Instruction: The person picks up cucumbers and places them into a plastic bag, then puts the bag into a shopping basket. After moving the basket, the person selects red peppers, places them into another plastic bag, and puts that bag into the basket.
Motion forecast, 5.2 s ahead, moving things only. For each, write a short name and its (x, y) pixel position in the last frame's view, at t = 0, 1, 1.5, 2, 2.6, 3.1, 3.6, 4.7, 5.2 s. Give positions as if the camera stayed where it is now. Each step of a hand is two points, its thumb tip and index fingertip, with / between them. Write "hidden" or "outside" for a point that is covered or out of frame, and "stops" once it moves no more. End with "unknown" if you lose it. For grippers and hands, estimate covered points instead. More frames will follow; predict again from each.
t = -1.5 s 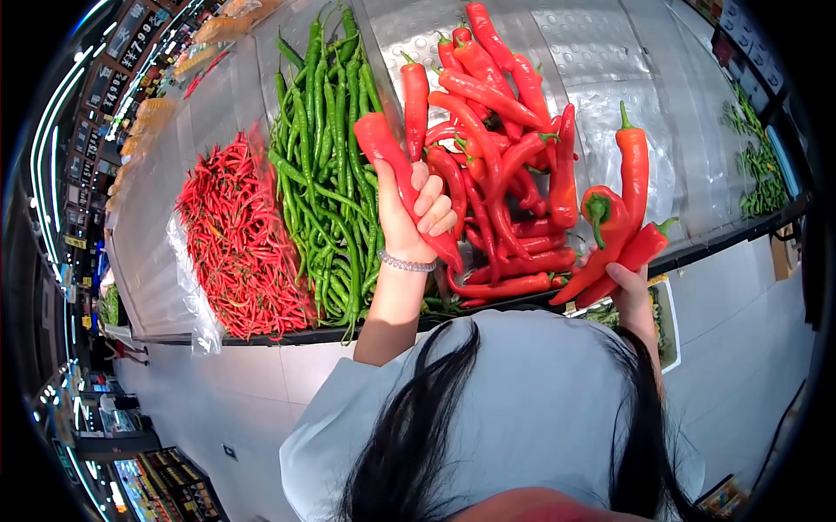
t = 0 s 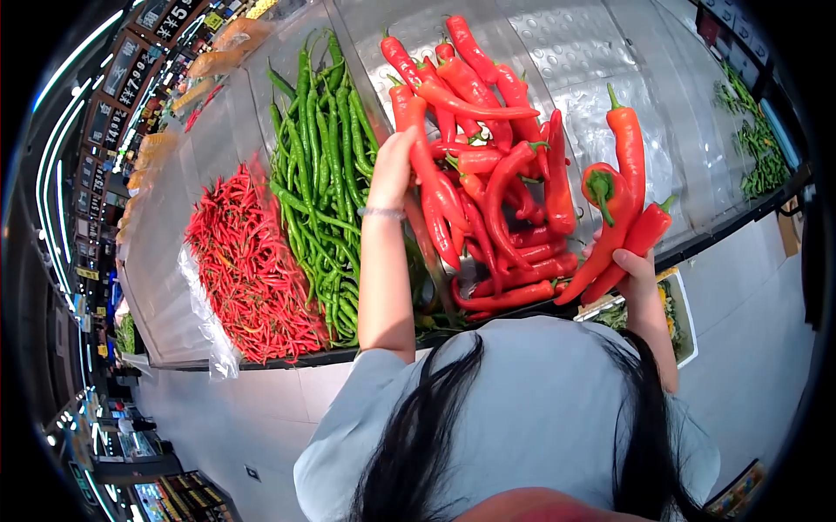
bunch of three red peppers: (618, 211) (554, 193) (633, 236) (674, 210) (756, 274) (753, 276) (764, 268) (627, 136) (666, 182)
clear plastic bag: (614, 144) (614, 144) (614, 144) (614, 144) (610, 113) (604, 98) (663, 172) (638, 178) (665, 157)
long red pepper: (428, 170) (451, 203) (451, 203) (451, 203) hidden hidden hidden hidden hidden
left hand: (411, 129)/(422, 136) (509, 160)/(523, 128) (657, 192)/(632, 180) (665, 157)/(655, 151) (589, 34)/(583, 38) (586, 87)/(537, 31) (670, 137)/(656, 121) (577, 79)/(598, 59) (596, 47)/(605, 50)
right hand: (619, 254)/(603, 219) (562, 249)/(551, 185) (638, 258)/(620, 233) (668, 228)/(676, 198) (744, 286)/(754, 252) (735, 297)/(750, 254) (741, 291)/(765, 229) (621, 202)/(622, 130) (742, 164)/(714, 114)

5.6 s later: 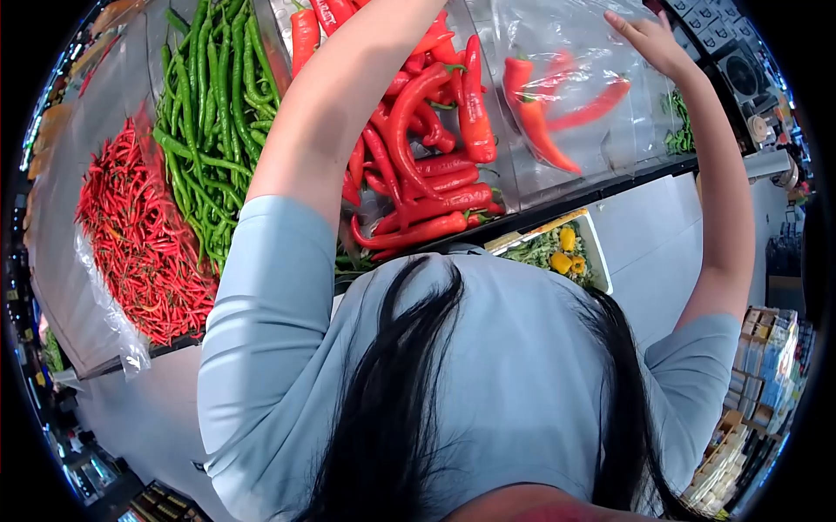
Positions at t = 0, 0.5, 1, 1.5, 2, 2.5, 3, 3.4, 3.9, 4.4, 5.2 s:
clear plastic bag: (576, 69) (537, 57) stops
long red pepper: (345, 115) (340, 117) (293, 65) (295, 12) (295, 12) (295, 12) hidden hidden hidden hidden hidden
red pepper with hooked tip: hidden hidden (400, 80) (392, 71) (351, 152) (270, 151) (320, 126) (340, 140) stops
straight red pepper: hidden hidden hidden (398, 92) (390, 113) (385, 129) (549, 101) hidden hidden hidden hidden
dark red pepper: hidden hidden hidden hidden hidden hidden hidden hidden (407, 172) (332, 159) hidden
red pepper with green stem: hidden (375, 159) (375, 159) (375, 159) (375, 159) (375, 159) (375, 159) (375, 159) (400, 140) (445, 132) (398, 128)

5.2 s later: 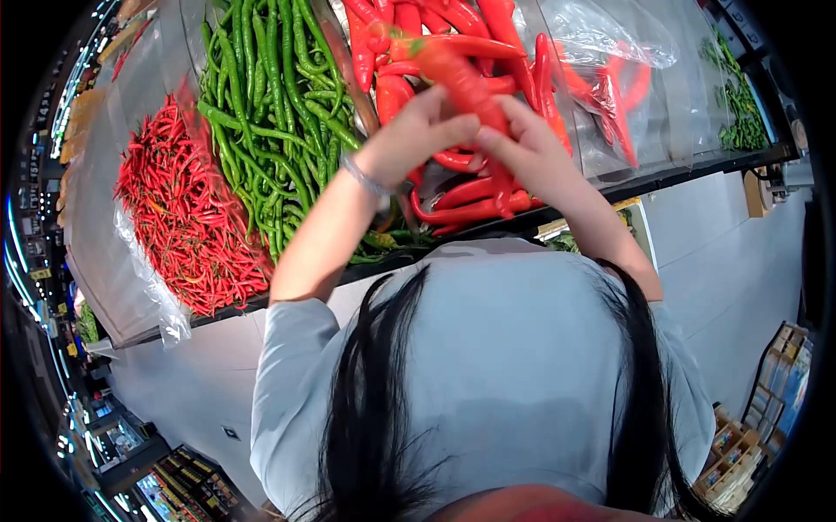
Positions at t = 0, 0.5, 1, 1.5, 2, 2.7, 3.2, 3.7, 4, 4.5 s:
red pepper with green stem: (473, 98) (324, 189) (353, 137) (396, 74) (388, 112) hidden hidden hidden hidden hidden
thick red pepper: hidden (458, 160) (530, 99) (430, 66) (482, 71) (511, 52) (492, 63) stops
tapered red pepper: hidden hidden hidden hidden hidden hidden (426, 117) (374, 160) (383, 145) (394, 172)
orange-red pepper: hidden hidden hidden hidden (467, 118) (467, 118) (464, 123) (463, 127) (475, 53) (378, 127)
left hand: (468, 96)/(484, 90) (305, 148)/(316, 173) outside (423, 78)/(450, 59) (374, 77)/(389, 79) outside (423, 112)/(442, 91) (350, 124)/(366, 141) (366, 111)/(392, 92) (326, 126)/(366, 104)
right hand: (475, 136)/(465, 122) (472, 176)/(470, 136) (542, 96)/(527, 61) (496, 167)/(436, 147) (479, 121)/(481, 69) (510, 67)/(530, 54) (474, 130)/(474, 99) (484, 132)/(472, 104) (467, 58)/(462, 46) (509, 172)/(512, 152)

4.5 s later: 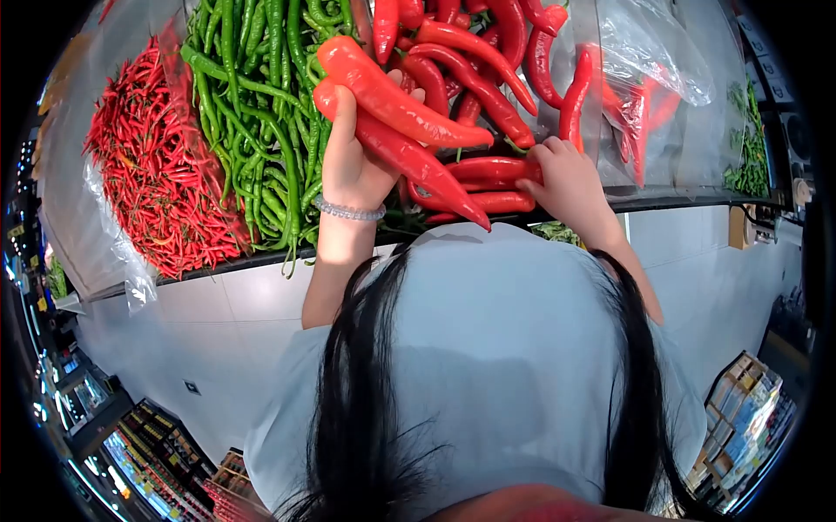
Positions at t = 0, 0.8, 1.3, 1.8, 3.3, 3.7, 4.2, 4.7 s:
tapered red pepper: (405, 157) (316, 181) (318, 156) hidden (354, 102) (203, 173) (257, 25) hidden
orange-red pepper: (395, 102) (280, 91) (290, 84) outside (403, 236) (291, 158) (199, 97) (325, 71)
long dark red pepper: (494, 171) (506, 168) (513, 111) (655, 124) (573, 134) (573, 129) (559, 123) hidden
left hand: (333, 92)/(384, 72) (128, 115)/(155, 79) (130, 134)/(156, 87) unknown
right hand: (524, 173)/(531, 153) (526, 179)/(533, 159) (550, 156)/(553, 123) (666, 193)/(594, 162) (553, 178)/(581, 138) (552, 177)/(578, 134) (553, 160)/(581, 116) unknown

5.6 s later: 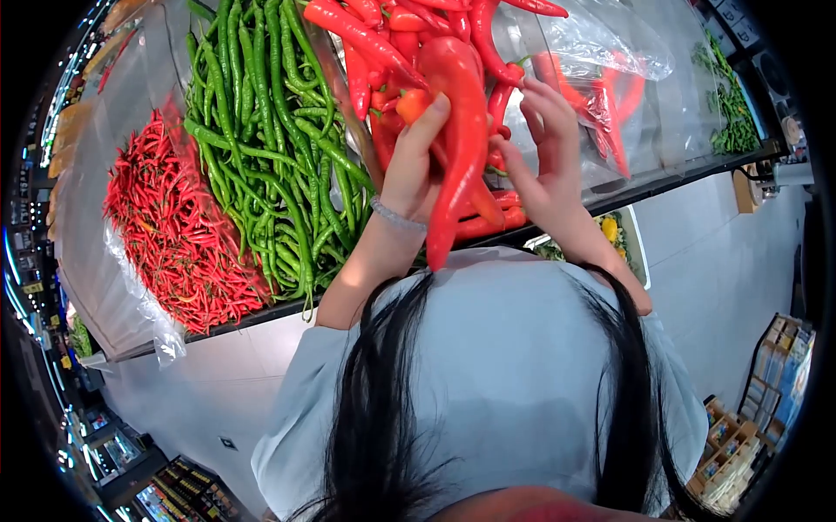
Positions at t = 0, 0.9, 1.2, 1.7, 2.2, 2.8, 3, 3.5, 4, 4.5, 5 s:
bunch of three red peppers: (604, 107) (604, 107) (604, 107) (604, 107) (604, 107) (604, 107) (604, 107) (604, 107) (599, 105) (620, 105) (618, 109)
clear plastic bag: (607, 65) (607, 65) (607, 65) (607, 65) (607, 65) (607, 65) (607, 65) (607, 65) (607, 76) (618, 81) (620, 84)
orange-red pepper: (425, 117) (343, 176) (349, 191) (381, 177) (287, 171) (430, 112) (475, 100) (560, 86) (741, 59) outside hidden
large red pepper: (460, 137) (362, 146) (375, 162) (418, 158) (319, 158) (459, 73) (500, 56) (576, 33) outside outside hidden
long red pepper: (473, 228) (473, 228) (486, 207) (468, 149) (364, 99) (334, 125) (347, 122) (573, 117) (760, 88) (670, 13) hidden
left hand: (429, 97)/(462, 92) (275, 106)/(325, 74) (329, 170)/(372, 96) (347, 141)/(425, 79) (216, 161)/(271, 46) (229, 143)/(285, 44) (235, 133)/(293, 41) (588, 82)/(567, 49) (593, 33)/(601, 40) (612, 52)/(612, 53) (630, 10)/(635, 15)
right hand: (506, 146)/(509, 105) (502, 233)/(510, 211) (515, 190)/(524, 181) (410, 64)/(431, 73) (521, 41)/(412, 70) (462, 230)/(413, 172) (485, 234)/(436, 186) (542, 164)/(537, 94) (720, 59)/(720, 53) (634, 9)/outside (647, 87)/(630, 69)

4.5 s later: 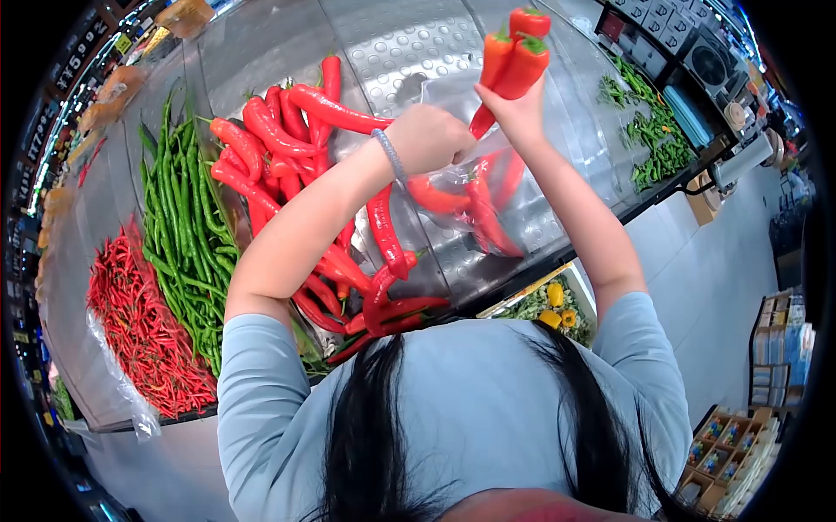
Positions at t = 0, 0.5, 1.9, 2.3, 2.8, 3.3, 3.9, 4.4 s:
bunch of three red peppers: (477, 198) (469, 205) (479, 405) (446, 443) (479, 500) (437, 482) (454, 475) (466, 470)
clear plastic bag: (481, 170) (479, 173) (506, 389) (471, 443) (485, 500) (447, 489) (454, 491) (472, 474)
black shopping basket with green handle: hidden hidden (425, 520) (459, 497) outside outside outside (467, 519)
left hand: (449, 151)/(448, 154) (439, 107)/(441, 111) (581, 370)/(606, 376) (547, 464)/(535, 474) (510, 494)/(508, 494) (464, 495)/(459, 498) (450, 481)/(446, 483) (490, 474)/(491, 474)
right hand: (473, 89)/(512, 58) (497, 172)/(490, 153) (562, 445)/(597, 438) (386, 513)/(422, 509) (393, 504)/(407, 506) (385, 521)/outside stops

